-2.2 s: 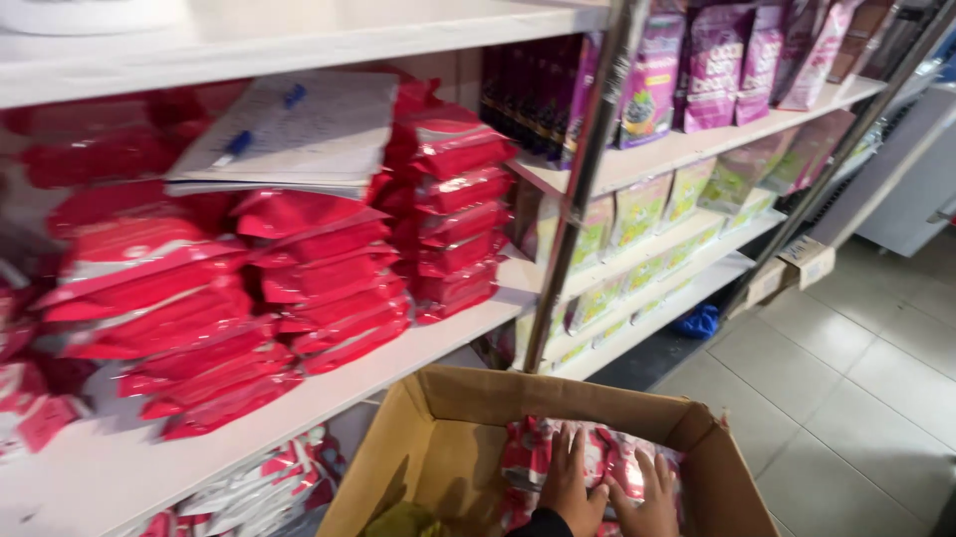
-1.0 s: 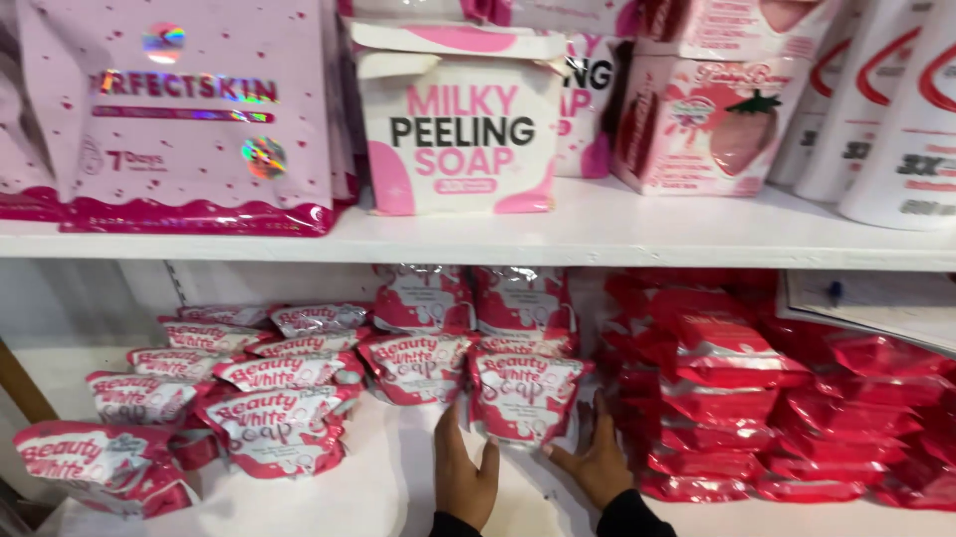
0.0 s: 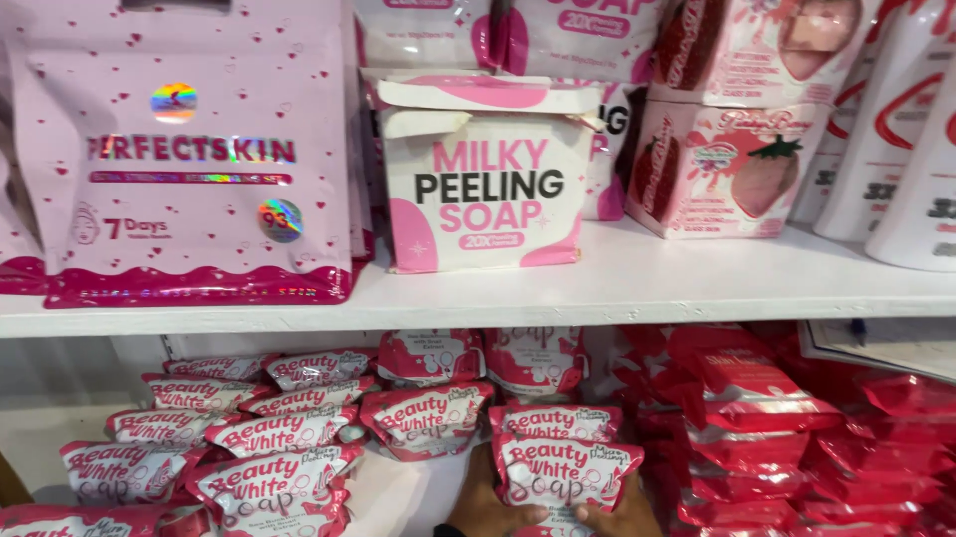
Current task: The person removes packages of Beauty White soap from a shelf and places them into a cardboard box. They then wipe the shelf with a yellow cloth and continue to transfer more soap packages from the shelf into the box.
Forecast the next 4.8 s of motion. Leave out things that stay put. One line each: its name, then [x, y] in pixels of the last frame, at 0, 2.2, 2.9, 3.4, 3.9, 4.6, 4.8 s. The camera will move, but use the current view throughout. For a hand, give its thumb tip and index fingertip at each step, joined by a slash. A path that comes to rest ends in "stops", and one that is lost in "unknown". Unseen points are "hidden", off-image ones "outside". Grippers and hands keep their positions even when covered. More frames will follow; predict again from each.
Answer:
bunch of pink Beauty White soap pouches: [562, 473] outside outside outside outside outside outside
left hand: [543, 511]/[518, 433] outside outside unknown
right hand: [581, 501]/[611, 458] outside outside outside outside outside outside

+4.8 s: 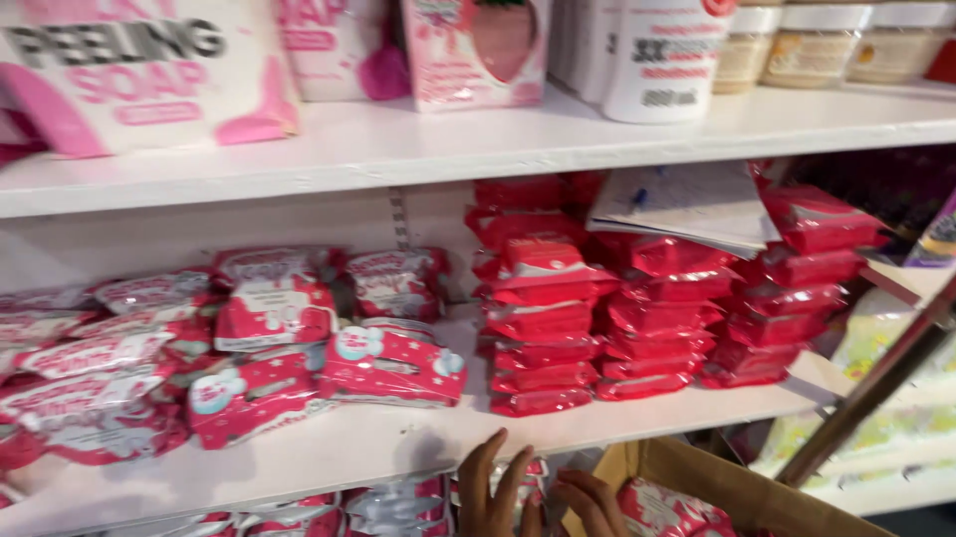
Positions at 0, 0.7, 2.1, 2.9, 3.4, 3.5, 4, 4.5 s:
pink Beauty White soap pouch: [254, 397] [266, 395] [298, 420] [420, 489] outside outside outside outside
pink Beauty White soap pouch: [391, 365] [378, 368] [411, 381] [555, 495] outside outside outside outside
left hand: [530, 502]/[530, 455] [293, 438]/[231, 384] [283, 503]/[271, 445] [391, 498]/[409, 445] outside outside outside outside
right hand: [558, 510]/[566, 481] [408, 429]/[433, 340] [432, 433]/[472, 364] [608, 497]/[609, 452] outside outside outside outside

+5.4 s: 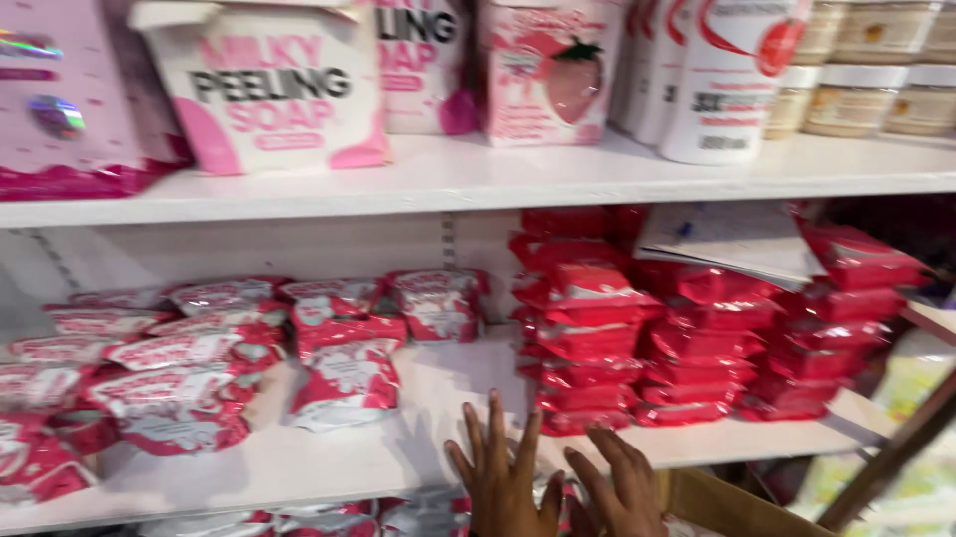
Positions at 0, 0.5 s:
left hand: [562, 484]/[541, 406] [337, 388]/[294, 370]
right hand: [575, 497]/[576, 446] [413, 389]/[431, 360]

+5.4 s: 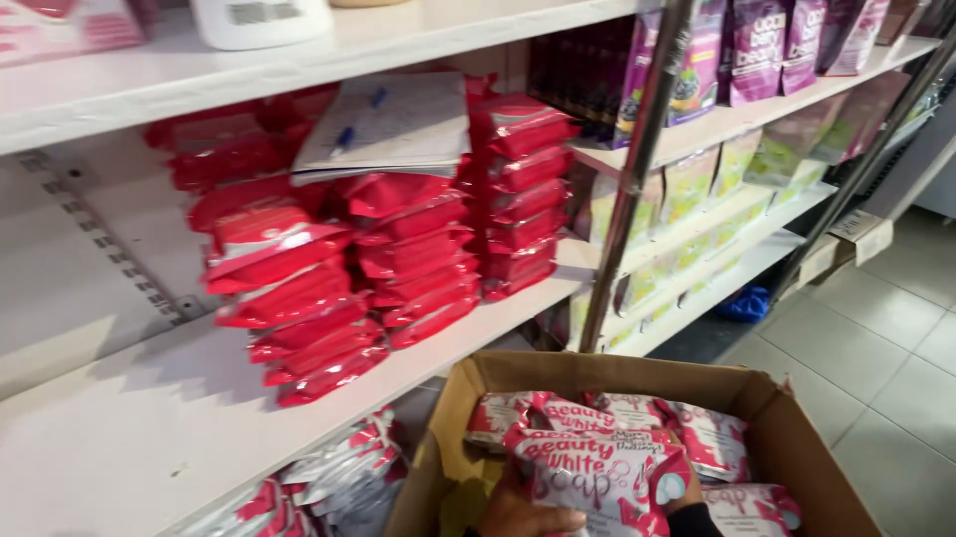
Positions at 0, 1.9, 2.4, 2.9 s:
bunch of pink Beauty White soap pouches: [595, 470] [590, 415] hidden hidden

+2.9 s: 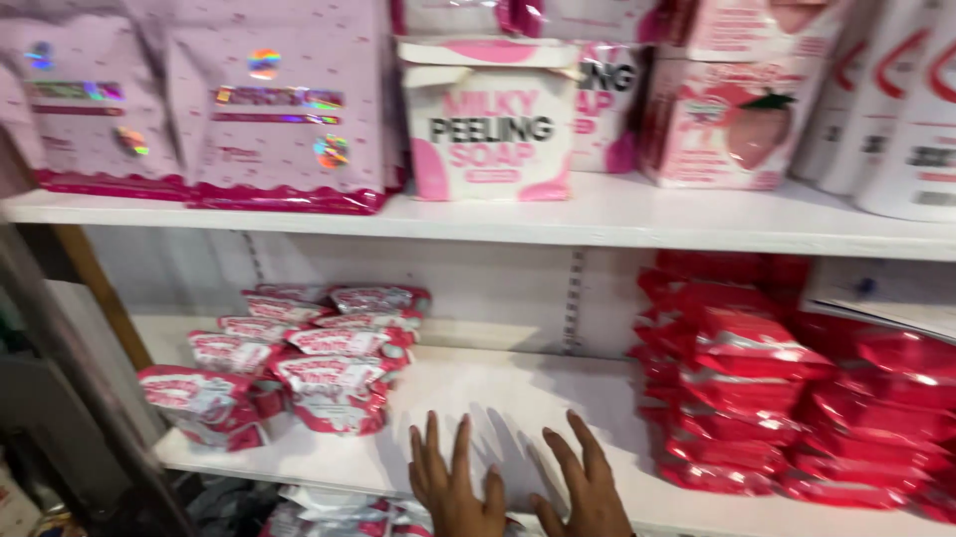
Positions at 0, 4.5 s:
bunch of pink Beauty White soap pouches: [335, 391] outside
right hand: [542, 496]/[551, 435] outside

